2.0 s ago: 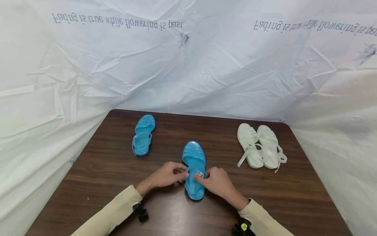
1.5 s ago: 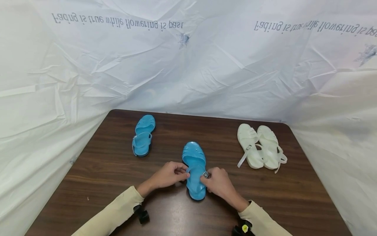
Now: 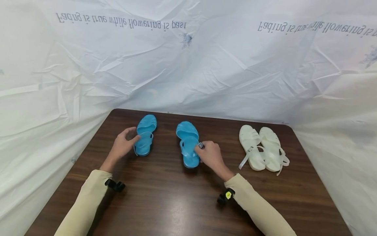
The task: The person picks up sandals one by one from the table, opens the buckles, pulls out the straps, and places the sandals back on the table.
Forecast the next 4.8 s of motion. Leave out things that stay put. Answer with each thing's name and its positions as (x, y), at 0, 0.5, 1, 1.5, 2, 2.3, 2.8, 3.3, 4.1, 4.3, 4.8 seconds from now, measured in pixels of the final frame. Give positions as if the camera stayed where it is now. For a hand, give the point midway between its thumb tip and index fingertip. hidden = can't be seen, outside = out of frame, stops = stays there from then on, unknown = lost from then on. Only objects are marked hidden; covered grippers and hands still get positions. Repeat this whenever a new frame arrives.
blue jelly sandal: (188, 144) (175, 133) (166, 133) stops
blue jelly sandal: (145, 135) (145, 135) (145, 135) (145, 135) (145, 135) (143, 134) (139, 131) (152, 127) (181, 143) (187, 147) (197, 158)
left hand: (136, 132) (138, 136) (137, 136) (138, 136) (135, 136) (132, 134) (127, 130) (138, 126) (172, 143) (178, 149) (189, 161)
right hand: (200, 152) (184, 140) (174, 141) (169, 142) (172, 142) (172, 138) (166, 134) (159, 130) (186, 145) (192, 150) (202, 162)

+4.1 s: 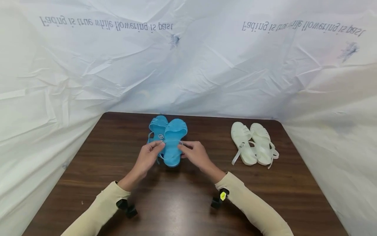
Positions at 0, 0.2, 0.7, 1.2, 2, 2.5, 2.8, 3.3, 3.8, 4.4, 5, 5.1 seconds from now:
blue jelly sandal: (174, 142) (180, 146) (190, 156) (195, 165) stops
left hand: (164, 143) (171, 148) (183, 160) (188, 169) (184, 177) (182, 180) (182, 180) (182, 181) (184, 180) (185, 177) stops
right hand: (178, 144) (185, 149) (196, 160) (200, 169) (201, 169) (186, 170) (185, 173) stops

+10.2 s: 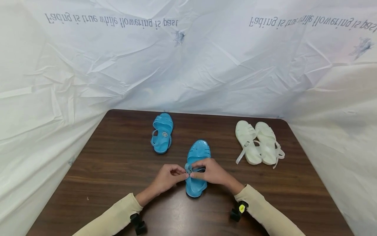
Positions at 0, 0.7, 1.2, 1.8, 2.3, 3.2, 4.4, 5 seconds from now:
left hand: (188, 176) (190, 175) (193, 176) (192, 176) (192, 174) (173, 168) (195, 177) (193, 175)
right hand: (190, 173) (191, 169) (195, 171) (198, 171) (196, 168) (193, 172) (196, 172) (194, 175)

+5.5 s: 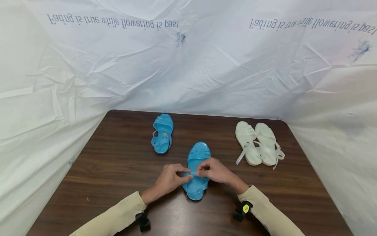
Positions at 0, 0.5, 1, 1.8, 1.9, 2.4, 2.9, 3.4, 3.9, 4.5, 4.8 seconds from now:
left hand: (192, 177) (190, 176) (191, 177) (190, 177) (190, 177) (189, 177) (190, 170) (184, 168) (185, 177) (192, 176) (193, 180)
right hand: (198, 175) (203, 171) (194, 175) (201, 173) (203, 173) (210, 169) (199, 163) (195, 166) (201, 173) (203, 184) (203, 183)

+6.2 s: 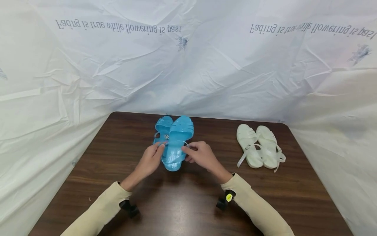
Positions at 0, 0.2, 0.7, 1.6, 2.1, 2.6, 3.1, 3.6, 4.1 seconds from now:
blue jelly sandal: (177, 143) (171, 140) (150, 128) (140, 132) stops
left hand: (166, 143) (160, 139) (137, 129) (127, 132) (129, 134) (131, 137) (133, 136) (137, 128) (167, 124)
right hand: (183, 150) (180, 146) (181, 149) (202, 150) (214, 152) (230, 149) (247, 146) (255, 144) (261, 143)

